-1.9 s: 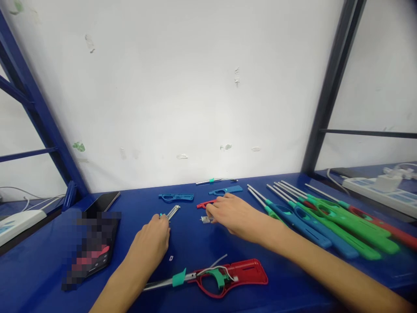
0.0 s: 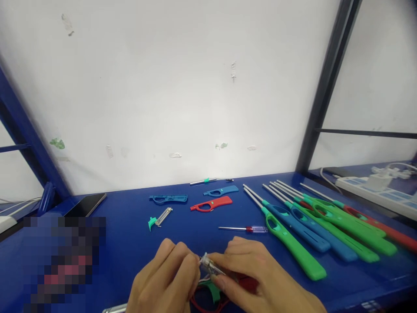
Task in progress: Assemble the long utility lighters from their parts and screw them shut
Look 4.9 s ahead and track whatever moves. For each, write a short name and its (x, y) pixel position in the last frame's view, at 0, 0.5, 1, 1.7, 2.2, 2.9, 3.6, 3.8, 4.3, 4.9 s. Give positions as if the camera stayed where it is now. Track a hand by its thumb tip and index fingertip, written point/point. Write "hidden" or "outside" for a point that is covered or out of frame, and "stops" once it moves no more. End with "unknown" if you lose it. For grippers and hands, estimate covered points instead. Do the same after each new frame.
red long utility lighter body with metal barrel: (207, 296) (207, 296) (217, 293) (218, 297) stops
clear plastic gas tank: (212, 265) (216, 260) (237, 259) (238, 265) stops
right hand: (212, 279)/(210, 292) (216, 268)/(212, 281) (242, 252)/(238, 268) (243, 256)/(235, 271) (243, 258)/(237, 273) (242, 262)/(227, 268) (241, 264)/(223, 266) (242, 265)/(223, 268) (241, 263)/(227, 269) (242, 267)/(227, 271)

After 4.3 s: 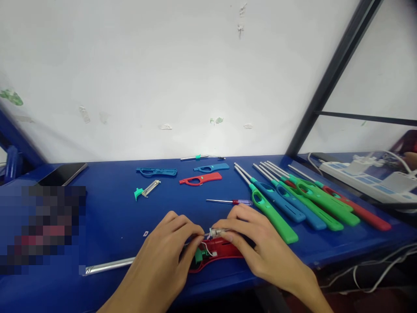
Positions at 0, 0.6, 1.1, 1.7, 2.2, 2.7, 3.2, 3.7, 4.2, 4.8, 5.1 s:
red long utility lighter body with metal barrel: (199, 257) (201, 258) (201, 257) (201, 255) (204, 255) (204, 256) (209, 257) (207, 258) (209, 256) (208, 254) (205, 254)
clear plastic gas tank: (220, 232) (219, 234) (220, 234) (224, 236) (221, 241) (220, 243) (220, 244) (219, 245) (225, 242) stops
left hand: (198, 233)/(207, 243) (200, 233)/(207, 246) (200, 235)/(209, 244) (195, 262)/(203, 252) (187, 270)/(207, 263) (185, 274)/(207, 266) (185, 268)/(214, 253) (190, 263)/(213, 257) (192, 262)/(211, 259) (190, 262)/(208, 258) (191, 261)/(211, 248)
right hand: (224, 230)/(210, 235) (224, 233)/(210, 237) (223, 233)/(209, 237) (228, 233)/(218, 239) (226, 239)/(212, 239) (224, 243)/(213, 245) (224, 244)/(212, 244) (223, 244)/(214, 245) (223, 243)/(227, 247) (228, 224)/(225, 233) (215, 187)/(206, 184)

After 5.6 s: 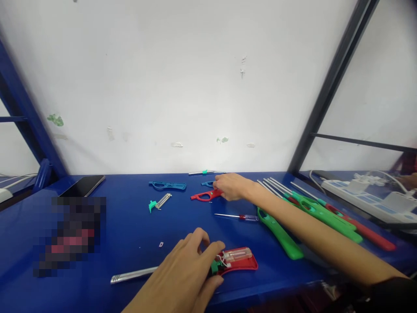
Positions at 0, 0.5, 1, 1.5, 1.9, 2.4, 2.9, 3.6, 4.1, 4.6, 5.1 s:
red long utility lighter body with metal barrel: (215, 265) (204, 265) (204, 265) (203, 266) (204, 267) (203, 266) (203, 266) (203, 266) (204, 257) (209, 253) (213, 248)
red lighter cover half: (211, 195) (213, 191) (215, 187) (223, 259) (223, 260) (221, 262) (220, 262) (221, 261) (220, 254) (225, 254) (230, 252)
left hand: (205, 273)/(222, 249) (167, 223)/(171, 217) (169, 228)/(174, 226) (174, 264)/(176, 267) (171, 265)/(175, 267) (179, 264)/(190, 261) (183, 262)/(185, 272) (175, 260)/(182, 271) (178, 259)/(186, 266) (186, 255)/(200, 245) (187, 238)/(201, 237)

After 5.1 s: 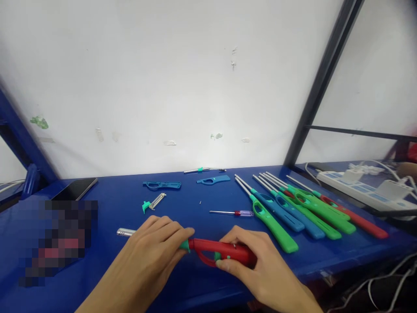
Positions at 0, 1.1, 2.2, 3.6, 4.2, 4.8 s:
red long utility lighter body with metal barrel: (205, 248) (210, 252) (217, 229) (219, 223) (212, 233) (207, 230)
red lighter cover half: (223, 250) (228, 254) (235, 240) (236, 234) (229, 246) (224, 244)
left hand: (180, 238)/(193, 237) (184, 244)/(205, 244) (200, 253)/(226, 233) (202, 254)/(218, 251) (217, 237)/(212, 260) (210, 233)/(210, 257)
right hand: (217, 259)/(222, 259) (218, 266)/(221, 262) (231, 251)/(226, 232) (233, 244)/(226, 210) (227, 248)/(224, 260) (229, 242)/(222, 262)

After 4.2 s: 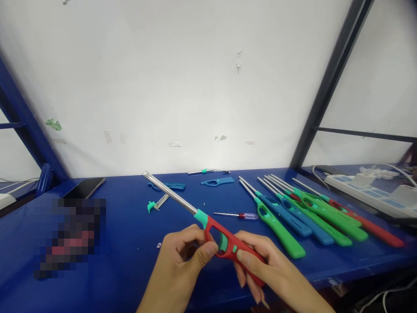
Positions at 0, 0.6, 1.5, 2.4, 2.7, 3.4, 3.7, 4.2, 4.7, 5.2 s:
red long utility lighter body with metal barrel: (216, 235) (212, 231) (199, 227) (196, 248) (190, 257) (196, 261) (203, 258) (192, 246) (189, 243) (189, 243)
red lighter cover half: (233, 248) (229, 246) (217, 236) (215, 249) (211, 255) hidden hidden hidden hidden hidden
tiny metal screw: (204, 203) (204, 203) (204, 203) (204, 203) (204, 203) (204, 203) (203, 203) (201, 202) (203, 225) (202, 224)
left hand: (222, 239)/(217, 262) (215, 234)/(215, 259) (196, 215)/(198, 212) (155, 239)/(159, 240) (153, 241)/(157, 246) (189, 249)/(196, 252) (201, 267)/(207, 250) (190, 254)/(194, 246) (184, 247)/(191, 241) (183, 246)/(191, 239)
right hand: (232, 250)/(228, 262) (234, 245)/(226, 264) (232, 239)/(222, 243) (237, 229)/(227, 240) (224, 236)/(221, 240) (213, 204)/(214, 203) (203, 213)/(200, 204) (202, 205)/(208, 212) (204, 227)/(212, 233) (203, 225)/(208, 231)

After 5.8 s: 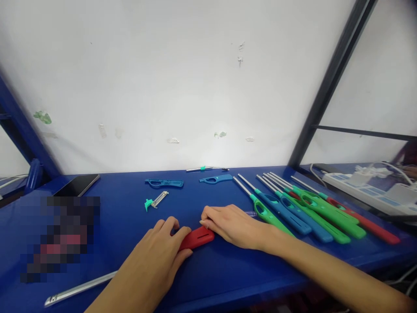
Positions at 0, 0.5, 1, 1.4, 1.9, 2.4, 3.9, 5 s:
tiny metal screw: (201, 223) (204, 217) (217, 230) (214, 226) (211, 251) (208, 235) (205, 226) (204, 224)
right hand: (201, 223)/(206, 227) (204, 216)/(208, 223) (217, 231)/(222, 232) (212, 219)/(215, 228) (218, 264)/(213, 252) (209, 234)/(211, 239) (204, 226)/(206, 226) (204, 222)/(207, 224)

